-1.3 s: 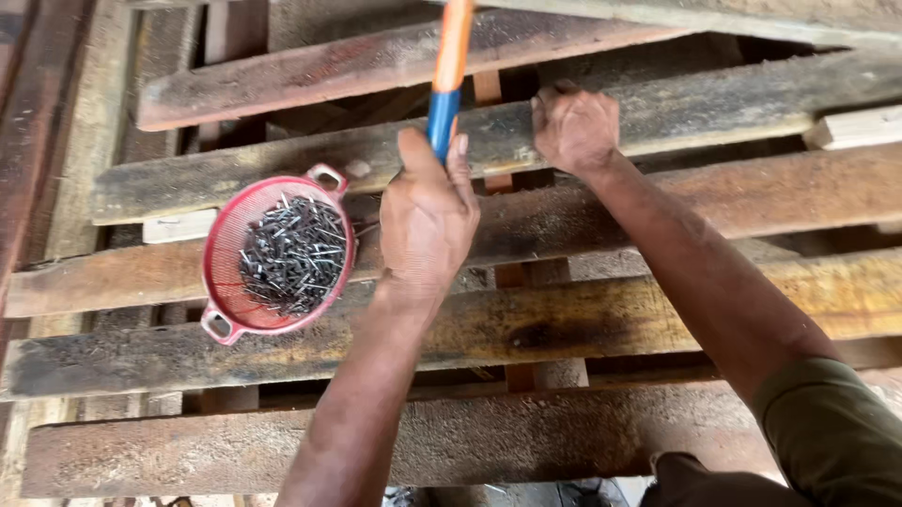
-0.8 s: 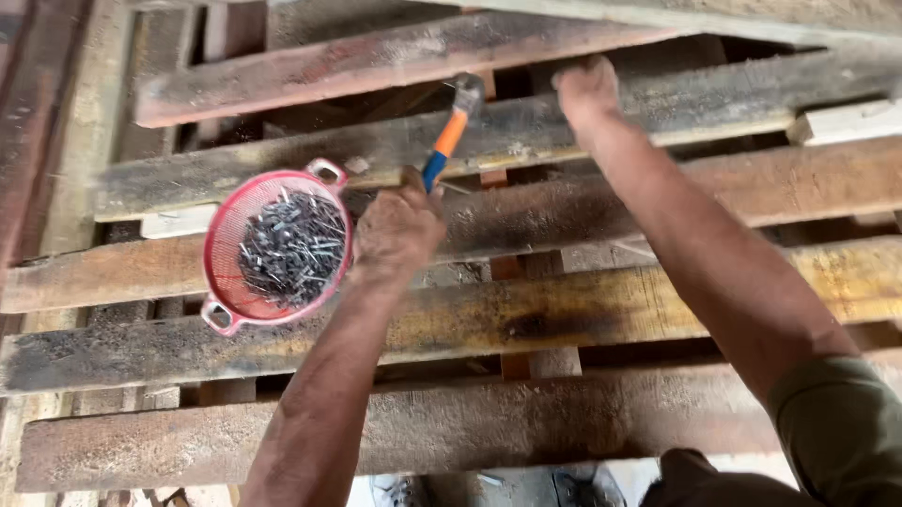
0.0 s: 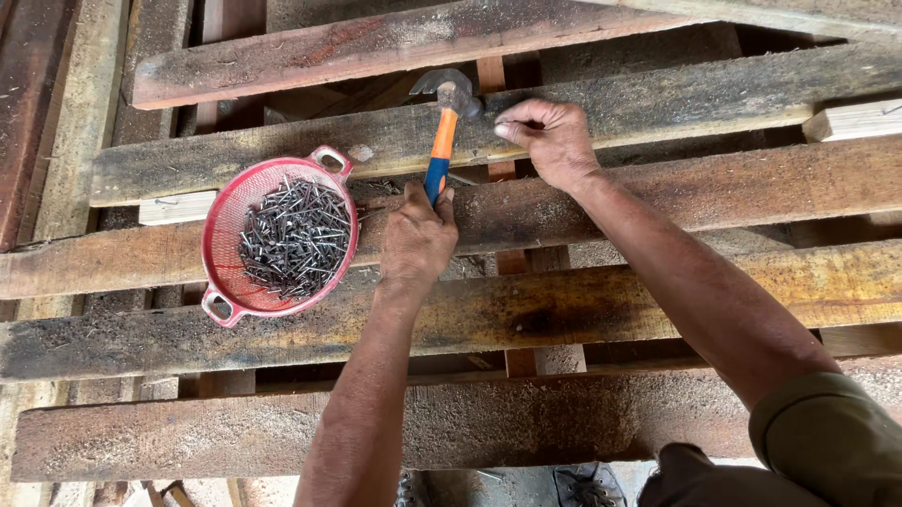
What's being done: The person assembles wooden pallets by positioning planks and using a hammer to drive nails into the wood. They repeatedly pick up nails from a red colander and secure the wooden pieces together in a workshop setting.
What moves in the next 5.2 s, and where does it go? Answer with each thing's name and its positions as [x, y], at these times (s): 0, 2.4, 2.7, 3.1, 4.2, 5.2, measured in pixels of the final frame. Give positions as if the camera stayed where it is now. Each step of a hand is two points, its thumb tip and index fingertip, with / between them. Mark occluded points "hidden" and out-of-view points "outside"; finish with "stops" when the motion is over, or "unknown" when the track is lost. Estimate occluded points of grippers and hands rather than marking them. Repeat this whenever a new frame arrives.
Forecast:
claw hammer with orange and blue handle: [443, 138] [413, 40] [471, 71] [461, 112] [470, 163] [479, 150]
left hand: [452, 201]/[435, 215] [442, 174]/[419, 178] [478, 203]/[444, 203] [471, 217]/[433, 215] [487, 206]/[422, 191] [498, 163]/[431, 132]
right hand: [492, 137]/[494, 129] [553, 104]/[562, 93] [556, 101]/[564, 92] [552, 102]/[559, 91] [558, 105]/[562, 97] [561, 87]/[572, 113]

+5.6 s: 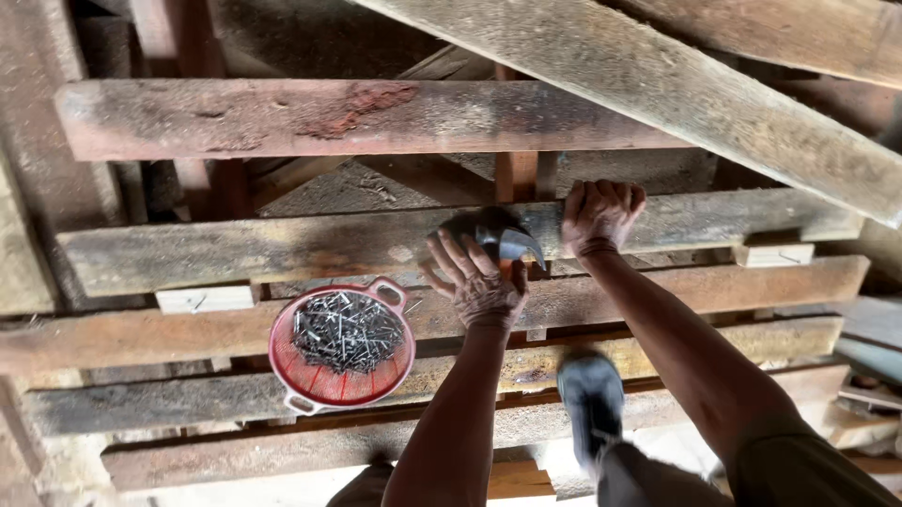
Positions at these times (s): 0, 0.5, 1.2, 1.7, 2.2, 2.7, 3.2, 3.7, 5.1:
claw hammer with orange and blue handle: [505, 265] [512, 264] [503, 283] [525, 294] [517, 294] stops
red colander of nails: [342, 346] [342, 346] [343, 345] [371, 326] [439, 281] stops
small pale wooden spacer block: [206, 299] [206, 299] [206, 299] [206, 299] [206, 299] [206, 299] [169, 311] [197, 198] hidden
reddish plank with rough scar: [451, 115] [451, 115] [451, 115] [451, 115] [451, 115] [451, 115] [451, 115] [476, 119] [481, 134]
long pale grey plank: [620, 70] [620, 70] [620, 70] [620, 70] [620, 70] [620, 70] [620, 70] [620, 70] [592, 53]
left hand: [524, 262]/[465, 240] [530, 274]/[471, 243] [329, 385]/[312, 371] [316, 360]/[299, 311] [325, 295]/[305, 256] [285, 307]/[165, 297] [201, 315]/[133, 295] [251, 209]/[163, 193] [469, 179]/[498, 121]
right hand: [579, 191]/[582, 210] [588, 192]/[589, 208] [520, 252]/[525, 216] [546, 272]/[547, 247] [542, 267]/[542, 242] [536, 265]/[521, 252] [346, 209]/[332, 182] [344, 170]/[334, 86] [719, 187]/[770, 97]

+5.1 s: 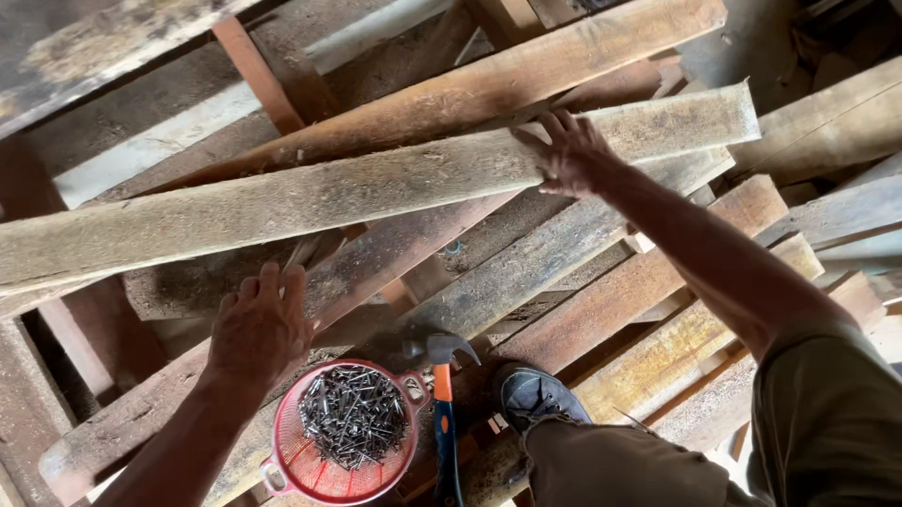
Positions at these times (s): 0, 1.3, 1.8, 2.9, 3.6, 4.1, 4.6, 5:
claw hammer with orange and blue handle: [443, 394] [443, 394] [443, 394] [443, 394] [443, 394] [457, 412] [448, 431] [475, 461]
small pale wooden spacer block: [641, 241] [698, 211] [620, 153] [620, 167] stops
reddish plank with rough scar: [345, 279] [414, 235] [417, 229] [404, 255] stops
long pale grey plank: [366, 186] [447, 142] stops
left hand: [310, 330]/[295, 281] [466, 242]/[431, 194] [470, 241]/[431, 192] [466, 243]/[424, 202] outside [459, 441]/[445, 413] [452, 499]/[437, 452] outside/[454, 493]
right hand: [538, 207]/[504, 134] [671, 238]/[698, 192] [583, 175]/[643, 129] [593, 175]/[659, 142] [375, 430]/[377, 427] [357, 433]/[368, 428] [357, 433]/[369, 431] [352, 422]/[333, 436]

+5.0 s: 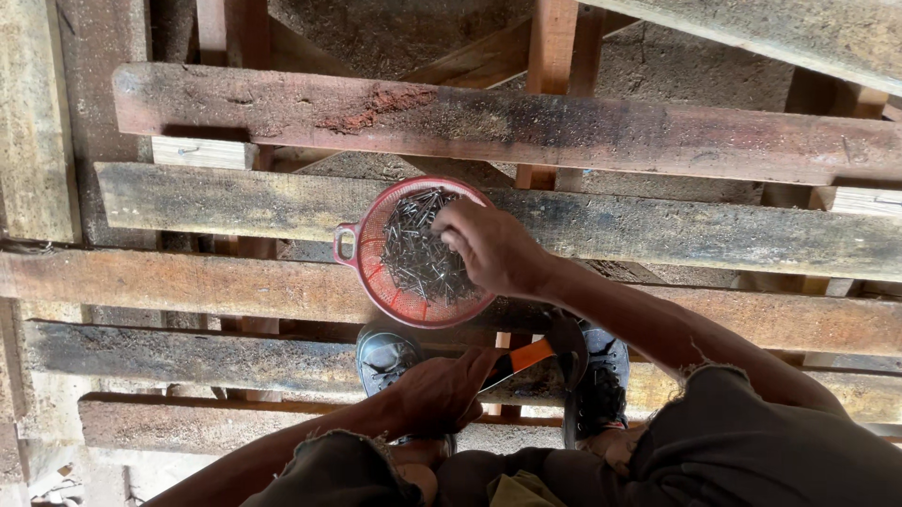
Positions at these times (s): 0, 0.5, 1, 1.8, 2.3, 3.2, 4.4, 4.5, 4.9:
claw hammer with orange and blue handle: [527, 356] [524, 352] [523, 351] [525, 362] [461, 64] [551, 98] [537, 99] [522, 87] [527, 95]
steel nail: hidden hidden hidden [620, 92] [585, 95] [575, 99] hidden hidden hidden
left hand: [478, 413]/[494, 368] [481, 405]/[492, 367] [479, 389]/[487, 369] [463, 418]/[483, 401] [419, 129]/[419, 118] [522, 152]/[525, 133] [513, 133]/[497, 118] [498, 136]/[479, 118] [485, 123]/[463, 124]
right hand: [462, 247]/[442, 247] [446, 247]/[426, 245] [447, 252]/[463, 257] [619, 121]/[614, 100] [585, 103]/[585, 104] [571, 107]/[571, 104] [600, 108]/[604, 106] stops

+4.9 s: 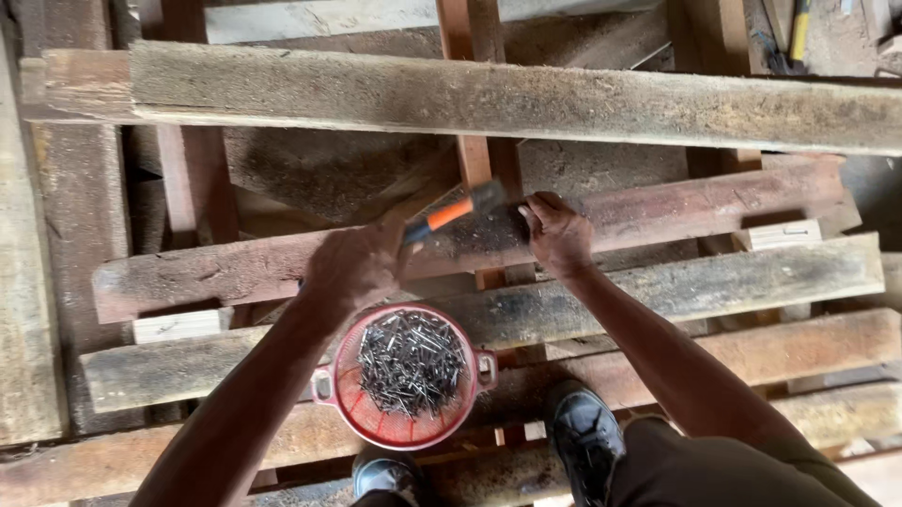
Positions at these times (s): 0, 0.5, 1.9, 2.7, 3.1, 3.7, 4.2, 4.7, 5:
claw hammer with orange and blue handle: [447, 215] [443, 177] [420, 219] [415, 252] [450, 260] [460, 268] [460, 266] [446, 237] [451, 235]
left hand: [412, 254]/[395, 256] [431, 240]/[407, 231] [406, 259]/[384, 256] [399, 298]/[382, 311] [433, 313]/[420, 322] [441, 318]/[430, 319] [437, 303]/[425, 303] [431, 281]/[414, 278] [416, 274]/[404, 273]
right hand: [517, 207]/[522, 206] [515, 210]/[516, 211] [537, 242]/[538, 237] [493, 245]/[496, 246] [493, 250]/[497, 248] [485, 249]/[496, 252] [487, 297]/[492, 295] [545, 212]/[555, 204] [533, 205]/[552, 201]

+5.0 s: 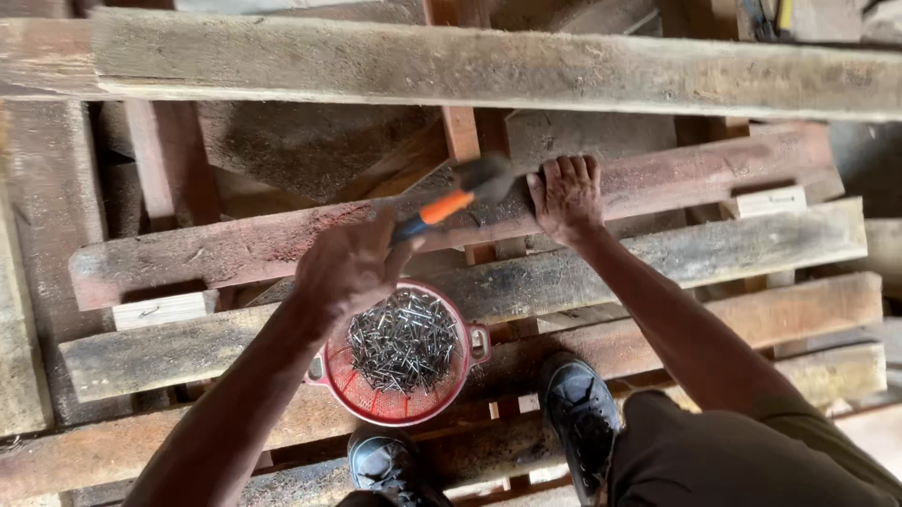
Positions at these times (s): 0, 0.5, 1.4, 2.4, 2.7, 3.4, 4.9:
claw hammer with orange and blue handle: [443, 208] [421, 209] [433, 222] [439, 211] [450, 213] [454, 217] [277, 290]
red colander of nails: [397, 352] [397, 352] [397, 352] [397, 352] [397, 352] [397, 352] [408, 265]
left hand: [407, 249]/[395, 248] [414, 243]/[402, 244] [403, 241]/[395, 239] [417, 240]/[399, 236] [429, 245]/[404, 234] [420, 248]/[403, 239] [280, 327]/[231, 337]
right hand: [524, 180]/[544, 176] [528, 181]/[545, 187] [528, 186]/[545, 183] [521, 191]/[536, 185] [519, 194]/[538, 174] [521, 190]/[538, 167] [437, 231]/[458, 228]

